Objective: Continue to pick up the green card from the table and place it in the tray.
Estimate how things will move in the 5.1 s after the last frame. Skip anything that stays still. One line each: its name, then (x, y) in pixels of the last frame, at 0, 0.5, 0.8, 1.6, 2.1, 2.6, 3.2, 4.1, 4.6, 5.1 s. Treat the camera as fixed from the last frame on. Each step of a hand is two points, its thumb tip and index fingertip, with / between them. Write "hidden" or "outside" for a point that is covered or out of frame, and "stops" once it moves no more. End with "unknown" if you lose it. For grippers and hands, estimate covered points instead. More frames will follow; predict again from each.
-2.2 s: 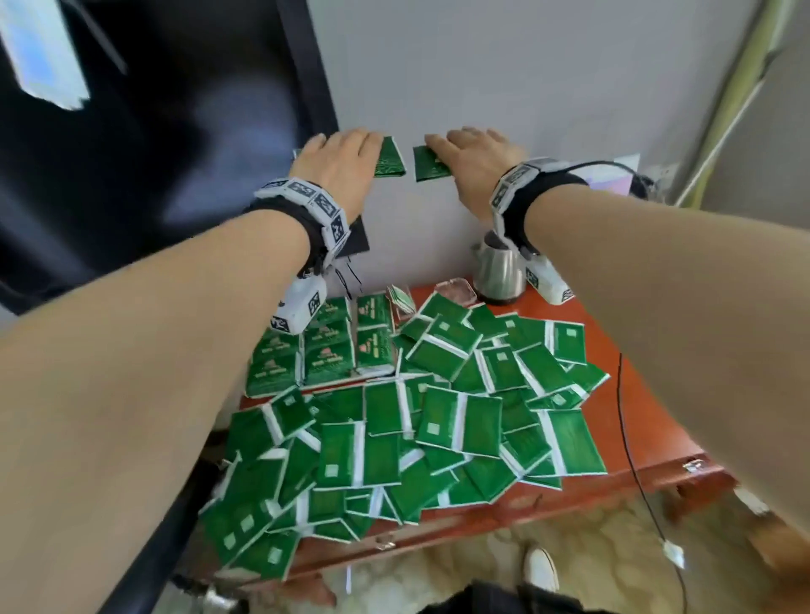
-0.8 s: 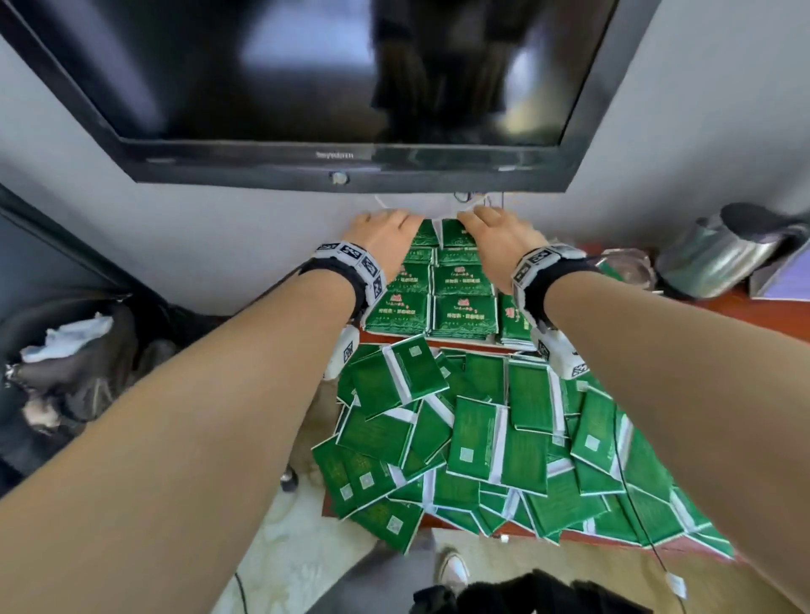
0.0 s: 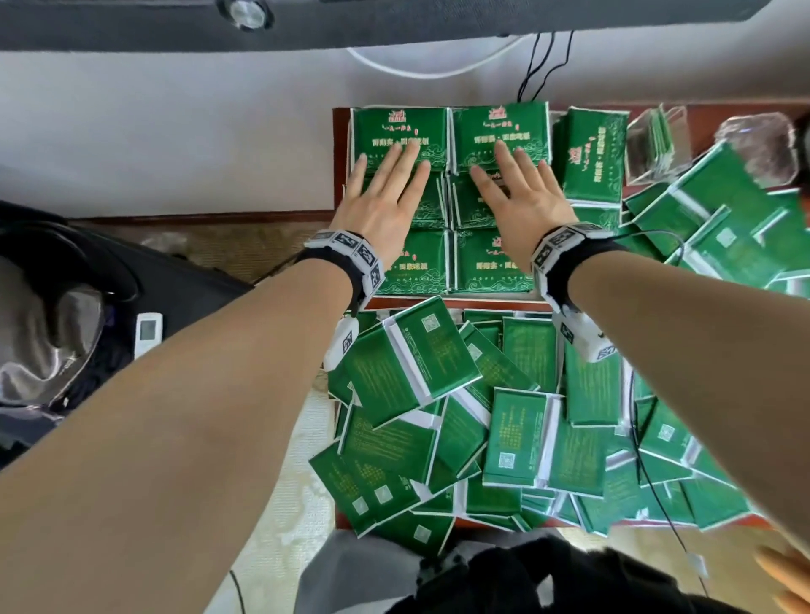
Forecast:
green card: (805, 375) (805, 375) (805, 375) (805, 375) (805, 375) (805, 375) (805, 375) (762, 357) (785, 352) outside
left hand: (380, 217)/(423, 156) (389, 216)/(439, 162) (404, 221)/(444, 171) (436, 235)/(469, 169) (754, 334)/(797, 256) outside outside (760, 351)/(807, 323) outside outside
right hand: (528, 223)/(477, 160) (525, 219)/(462, 162) (497, 220)/(459, 165) (515, 232)/(501, 158) outside outside outside outside outside outside

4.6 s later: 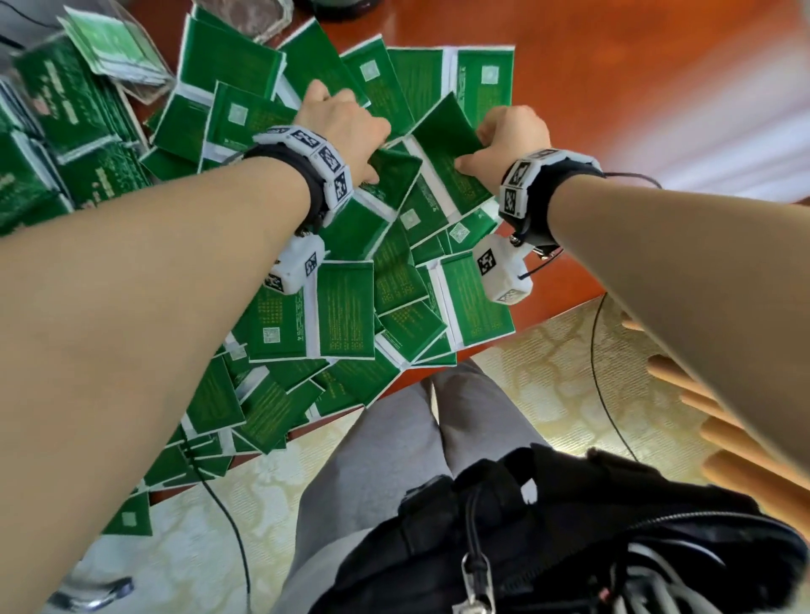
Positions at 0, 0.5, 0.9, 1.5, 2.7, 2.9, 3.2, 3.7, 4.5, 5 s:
green card: (371, 205) (395, 170) (411, 183) (405, 174) hidden hidden hidden hidden outside outside
green card: (435, 181) (477, 137) (445, 140) (440, 136) hidden hidden hidden hidden (13, 263) (20, 261)
left hand: (380, 175)/(365, 144) (378, 146)/(373, 118) (398, 222)/(403, 133) (379, 177)/(400, 137) unknown
right hand: (457, 157)/(476, 144) (525, 118)/(513, 109) (453, 196)/(464, 109) (466, 169)/(460, 110) unknown

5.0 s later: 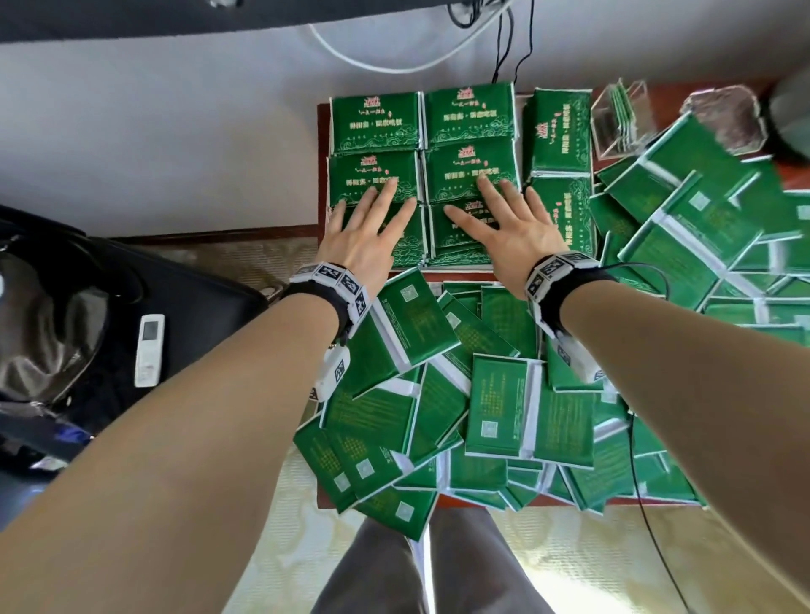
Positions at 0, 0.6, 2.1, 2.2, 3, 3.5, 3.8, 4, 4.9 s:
green card: outside outside outside outside outside (795, 263) (800, 264) (804, 261) outside
left hand: (379, 255)/(410, 199) (412, 267)/(398, 194) outside outside (773, 259)/outside (801, 220)/outside (776, 244)/outside (774, 243)/(798, 217) outside
right hand: (517, 244)/(449, 202) (465, 262)/(451, 202) outside outside outside outside outside outside outside

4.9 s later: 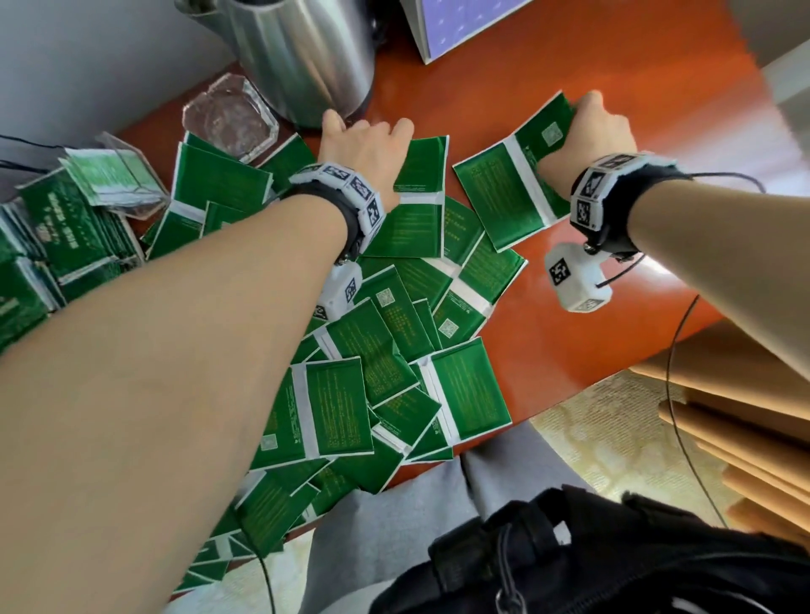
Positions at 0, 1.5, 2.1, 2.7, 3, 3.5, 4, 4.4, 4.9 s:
green card: (408, 199) (428, 210) (268, 163) outside (21, 362) (77, 300) (108, 289) (113, 285) (120, 282)
green card: (526, 175) (479, 185) (332, 131) outside outside (35, 233) (60, 226) stops
left hand: (396, 194)/(393, 142) (390, 207)/(419, 159) (210, 213)/(182, 75) outside (6, 394)/outside (95, 337)/(26, 312) (150, 295)/(58, 298) (139, 273)/(62, 294) (138, 282)/(64, 287)
right hand: (560, 161)/(577, 125) (528, 215)/(498, 150) (423, 171)/(339, 54) (45, 314)/outside (41, 262)/outside (86, 193)/(21, 223) (97, 195)/(39, 228) stops

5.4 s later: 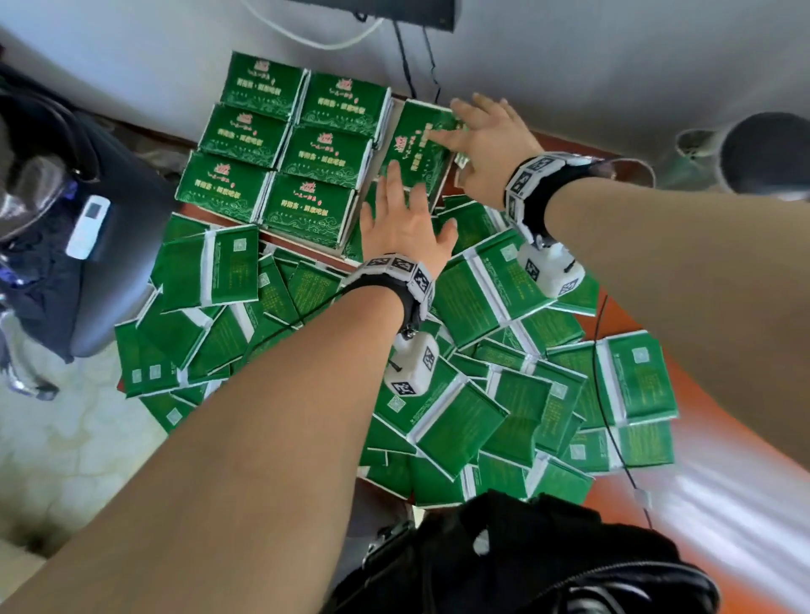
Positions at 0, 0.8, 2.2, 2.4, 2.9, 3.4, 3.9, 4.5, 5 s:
green card: (438, 408) (438, 408) (495, 395) (492, 384) (484, 386) (491, 378) (519, 383) (543, 399) (594, 397)
green card: (509, 408) (509, 408) (572, 432) (578, 437) (594, 441) (573, 413) (585, 423) (592, 432) (691, 474)
left hand: (448, 221)/(417, 185) (498, 405)/(530, 369) (503, 369)/(508, 349) (489, 358)/(498, 347) (472, 364)/(496, 348) (438, 407)/(502, 366) (474, 370)/(532, 362) (490, 394)/(556, 392) (532, 364)/(632, 362)
right hand: (473, 170)/(434, 126) (621, 461)/(638, 425) (617, 448)/(619, 430) (622, 440)/(618, 434) (647, 458)/(645, 445) (560, 454)/(599, 403) (571, 459)/(612, 402) (587, 438)/(609, 406) (710, 492)/(732, 424)

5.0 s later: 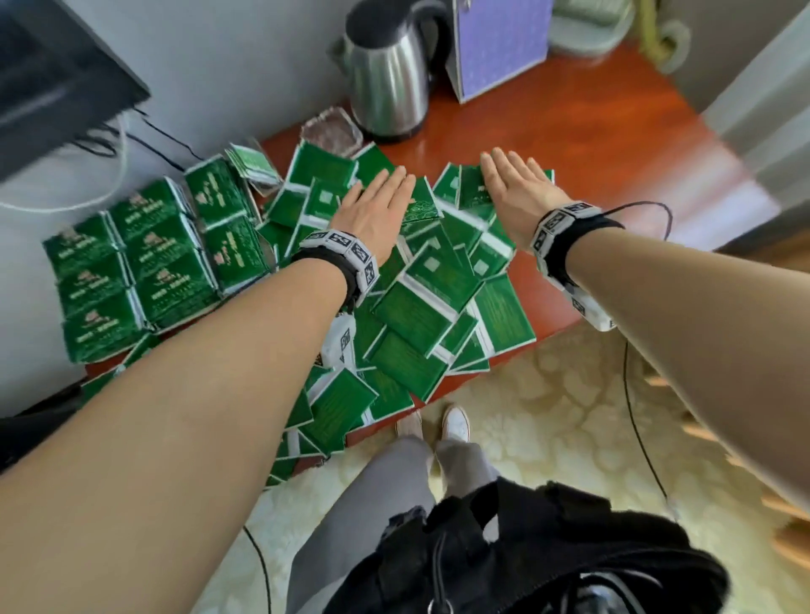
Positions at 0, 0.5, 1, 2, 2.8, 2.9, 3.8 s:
green card: (415, 205) (76, 59) outside (33, 250) (95, 245) (95, 245) hidden
green card: (487, 187) (161, 16) outside (124, 221) (163, 222) (163, 222) (157, 210)
left hand: (368, 221)/(410, 168) (24, 136)/outside outside (12, 285)/(29, 235) (103, 271)/(84, 223) (100, 273)/(84, 222) (56, 268)/(31, 189)
right hand: (518, 194)/(491, 152) (208, 42)/outside outside (139, 217)/(92, 201) (164, 239)/(121, 203) (164, 241)/(119, 204) (108, 223)/(111, 201)

